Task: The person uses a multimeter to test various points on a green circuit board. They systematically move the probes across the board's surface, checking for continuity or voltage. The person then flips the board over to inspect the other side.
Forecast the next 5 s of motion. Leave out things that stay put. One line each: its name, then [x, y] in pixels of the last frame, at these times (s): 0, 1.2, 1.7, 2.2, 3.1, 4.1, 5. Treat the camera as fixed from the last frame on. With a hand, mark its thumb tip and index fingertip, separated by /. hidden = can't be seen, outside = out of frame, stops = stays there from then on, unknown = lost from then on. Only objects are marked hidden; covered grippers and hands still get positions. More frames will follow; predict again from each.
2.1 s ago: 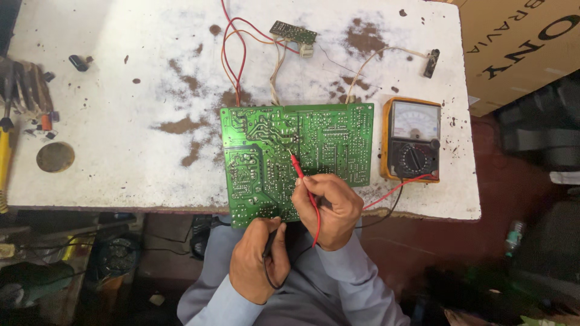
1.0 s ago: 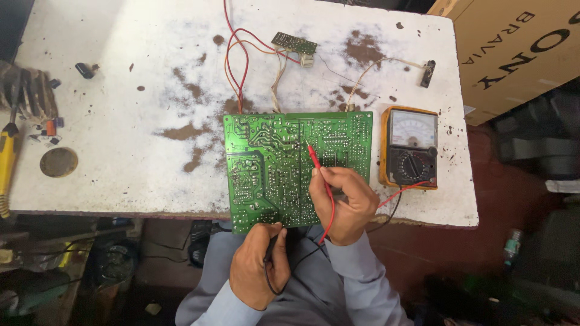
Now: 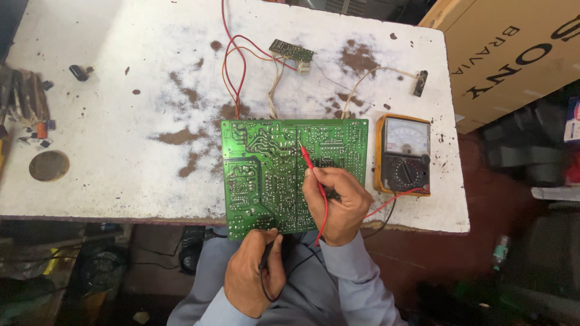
red multimeter probe: [309, 163] [308, 163] [307, 163] [307, 162] [286, 146] [292, 158] [338, 222]
right hand: [309, 171]/[315, 170] [307, 172]/[313, 173] [307, 173]/[312, 172] [307, 172]/[312, 170] [286, 154]/[292, 154] [294, 167]/[303, 164] [340, 227]/[342, 220]

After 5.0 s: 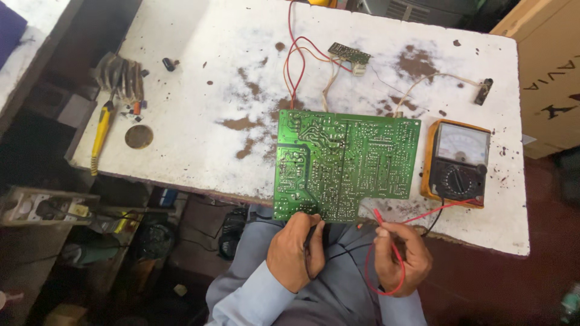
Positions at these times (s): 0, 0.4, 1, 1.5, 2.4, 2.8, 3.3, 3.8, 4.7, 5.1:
red multimeter probe: [382, 225] [374, 234] [373, 240] [366, 243] [360, 243] [375, 240] [374, 243] [366, 245] [360, 244] [360, 243]
black multimeter probe: [311, 234] [310, 235] [311, 235] [310, 235] [310, 236] [313, 237] [309, 236] [313, 237] [312, 240] [314, 245]
right hand: [383, 230]/[386, 223] [378, 241]/[380, 233] [375, 246]/[378, 240] [369, 250]/[371, 244] [363, 249]/[366, 246] [376, 248]/[381, 241] [376, 252]/[379, 245] [367, 251]/[373, 242] [359, 249]/[365, 241] [361, 250]/[365, 242]

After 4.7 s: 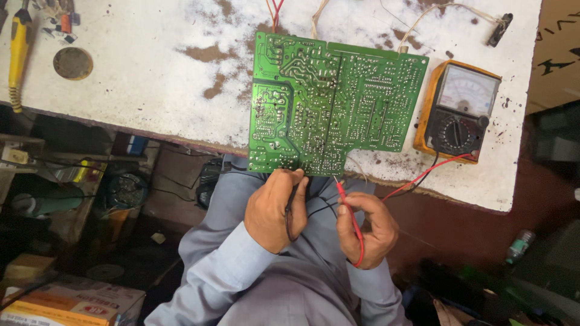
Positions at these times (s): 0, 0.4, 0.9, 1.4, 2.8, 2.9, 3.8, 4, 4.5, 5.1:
red multimeter probe: [344, 199] [344, 198] [349, 197] [346, 196] [348, 163] [380, 159] [332, 142] [331, 139] [327, 138] [352, 136]
black multimeter probe: [292, 197] [294, 202] [300, 207] [303, 207] [299, 204] [301, 203] stops
left hand: [302, 181]/[300, 176] [304, 184]/[302, 174] [306, 191]/[305, 177] [308, 193]/[308, 175] [309, 191]/[307, 178] [311, 188]/[310, 180] [310, 191]/[311, 181] [310, 191]/[311, 181] [307, 192]/[307, 182] [313, 190]/[312, 179]
right hand: [343, 205]/[351, 197] [344, 205]/[350, 197] [350, 203]/[355, 198] [347, 204]/[352, 197] [349, 172]/[358, 167] [379, 164]/[387, 159] [332, 152]/[340, 148] [331, 145]/[340, 144] [327, 143]/[334, 145] [351, 148]/[362, 141]

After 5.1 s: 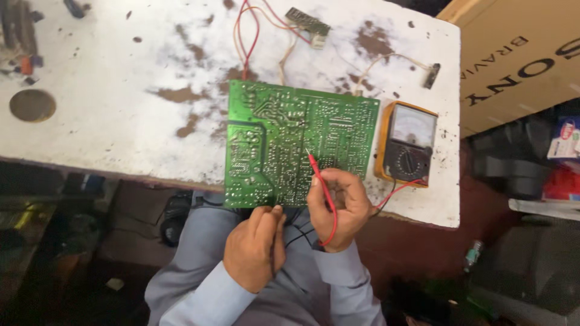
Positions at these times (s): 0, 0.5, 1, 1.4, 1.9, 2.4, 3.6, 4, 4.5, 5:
red multimeter probe: [316, 169] [308, 177] [307, 179] [303, 184] [299, 184] [313, 187] stops
right hand: [316, 180]/[325, 173] [309, 182]/[315, 184] [309, 185]/[316, 188] [304, 188]/[312, 192] [301, 188]/[308, 192] [313, 192]/[323, 195] [313, 192]/[321, 196] [315, 192]/[325, 198] [312, 191]/[322, 197] [312, 193]/[321, 198]

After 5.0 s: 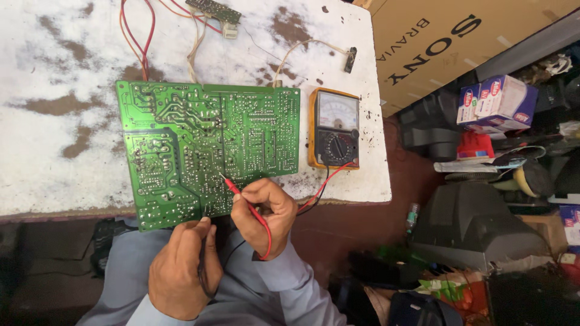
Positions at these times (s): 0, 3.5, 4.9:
right hand: [237, 197]/[247, 201] [249, 243]/[247, 244] [278, 304]/[277, 290]

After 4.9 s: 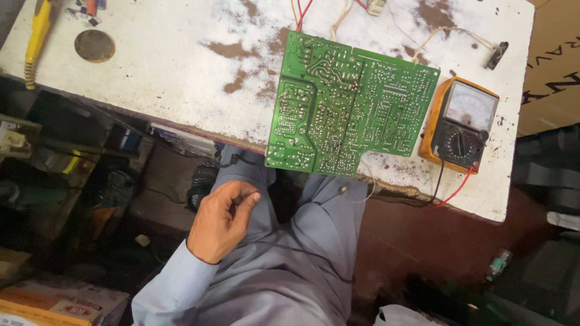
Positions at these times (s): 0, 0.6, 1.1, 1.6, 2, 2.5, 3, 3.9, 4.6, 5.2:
large green circuit board: [349, 105] [349, 105] [349, 105] [349, 105] [349, 105] [349, 105] [341, 94] [379, 94] [336, 118] [336, 118]
dark rubber anode cap on a red wire: outside outside outside outside outside outside outside hidden [414, 54] [413, 57]
thin white wire with small connector: [372, 187] [372, 187] [372, 187] [372, 187] [366, 180] [362, 178] [357, 175] [371, 174] stops
left hand: [256, 195]/[251, 195] [248, 176]/[248, 166] [260, 135]/[262, 109] [247, 45]/[248, 38] outside outside outside outside [412, 37]/[401, 38] [411, 40]/[401, 42]
right hand: [365, 267]/[367, 254] [360, 225]/[372, 213] [343, 185]/[367, 163] [397, 162]/[397, 161] [393, 173]/[385, 183] [397, 163]/[389, 174] [391, 175]/[384, 184] [397, 166]/[390, 176] stops

